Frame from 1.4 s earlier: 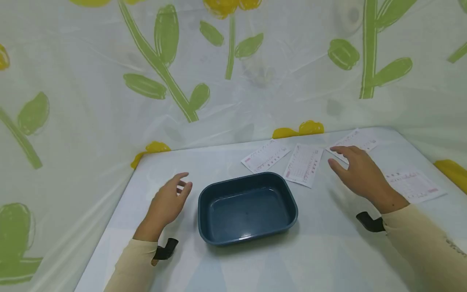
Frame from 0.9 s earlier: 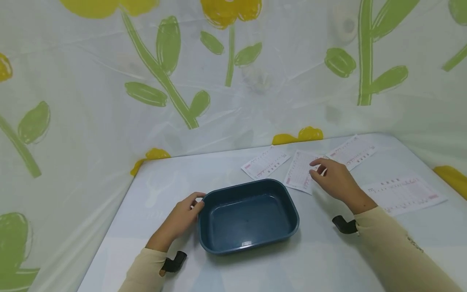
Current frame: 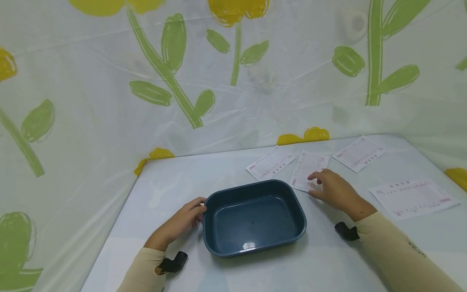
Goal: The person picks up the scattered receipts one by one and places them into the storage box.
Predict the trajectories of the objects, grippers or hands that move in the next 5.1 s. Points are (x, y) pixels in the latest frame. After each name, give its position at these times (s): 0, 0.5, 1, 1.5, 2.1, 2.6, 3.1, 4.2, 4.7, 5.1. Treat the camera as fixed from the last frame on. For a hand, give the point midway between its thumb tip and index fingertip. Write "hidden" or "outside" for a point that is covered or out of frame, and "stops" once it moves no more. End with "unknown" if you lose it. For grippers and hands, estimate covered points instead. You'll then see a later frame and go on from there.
white paper receipt with red print: (309, 170) (309, 170) (309, 169) (309, 169) (310, 170) (310, 169) (311, 168) (313, 167) (318, 170) (320, 170)
right hand: (309, 189) (309, 192) (310, 192) (313, 190) (314, 188) (314, 190) (315, 189) (329, 184) (335, 182) (340, 180)

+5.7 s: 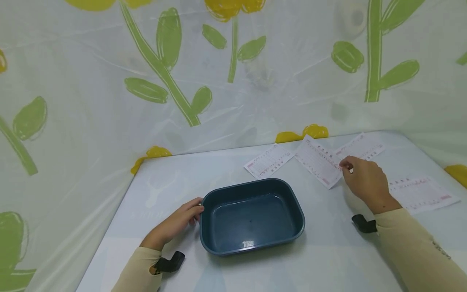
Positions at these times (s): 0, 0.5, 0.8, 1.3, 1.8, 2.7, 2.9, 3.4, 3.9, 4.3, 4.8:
white paper receipt with red print: (319, 161) (320, 158) (321, 152) (314, 146) (302, 148) (290, 165) (285, 173) (277, 185) (270, 194) (259, 206) (249, 218)
right hand: (343, 169) (345, 161) (347, 159) (343, 154) (336, 154) (330, 157) (324, 161) (311, 172) (302, 179) (289, 191) (277, 203)

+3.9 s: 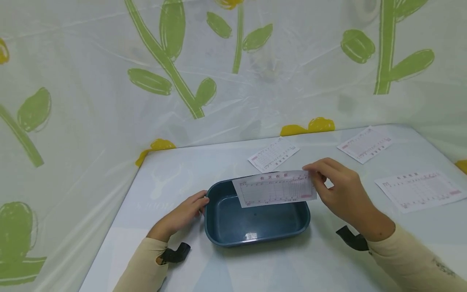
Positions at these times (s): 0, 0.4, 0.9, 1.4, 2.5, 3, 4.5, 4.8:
white paper receipt with red print: (275, 188) (264, 200) (254, 212) (252, 218) (251, 225) stops
right hand: (308, 174) (295, 186) (282, 197) (276, 204) (272, 212) (267, 206) (267, 170) (265, 171)

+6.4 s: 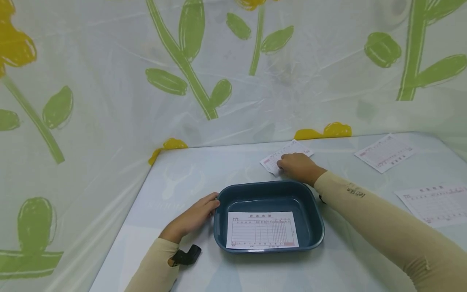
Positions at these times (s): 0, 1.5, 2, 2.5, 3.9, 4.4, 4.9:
white paper receipt with red print: (285, 157) (294, 163) (300, 166) (303, 171) (278, 205) (270, 218) (268, 226)
right hand: (280, 172) (306, 160) (315, 166) (320, 166) (294, 196) (285, 207) (279, 215)

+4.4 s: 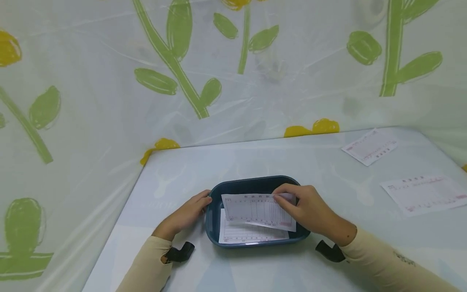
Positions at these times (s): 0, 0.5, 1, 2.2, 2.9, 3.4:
white paper receipt with red print: (259, 212) (258, 220) (256, 224) stops
right hand: (273, 201) (268, 209) (268, 214) (269, 216) (279, 196) (328, 182)

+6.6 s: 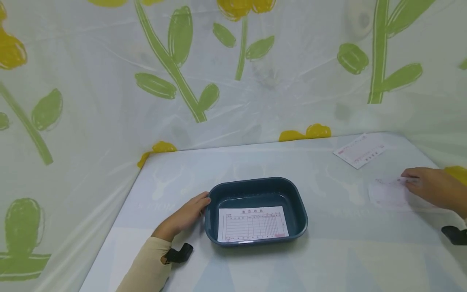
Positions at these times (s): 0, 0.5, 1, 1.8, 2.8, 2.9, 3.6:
larger white paper receipt: (401, 195) (378, 185) (359, 182) (329, 186) (286, 199) (281, 201) (266, 212)
right hand: (407, 184) (382, 172) (362, 169) (335, 170) (293, 181) (287, 184) (265, 197)

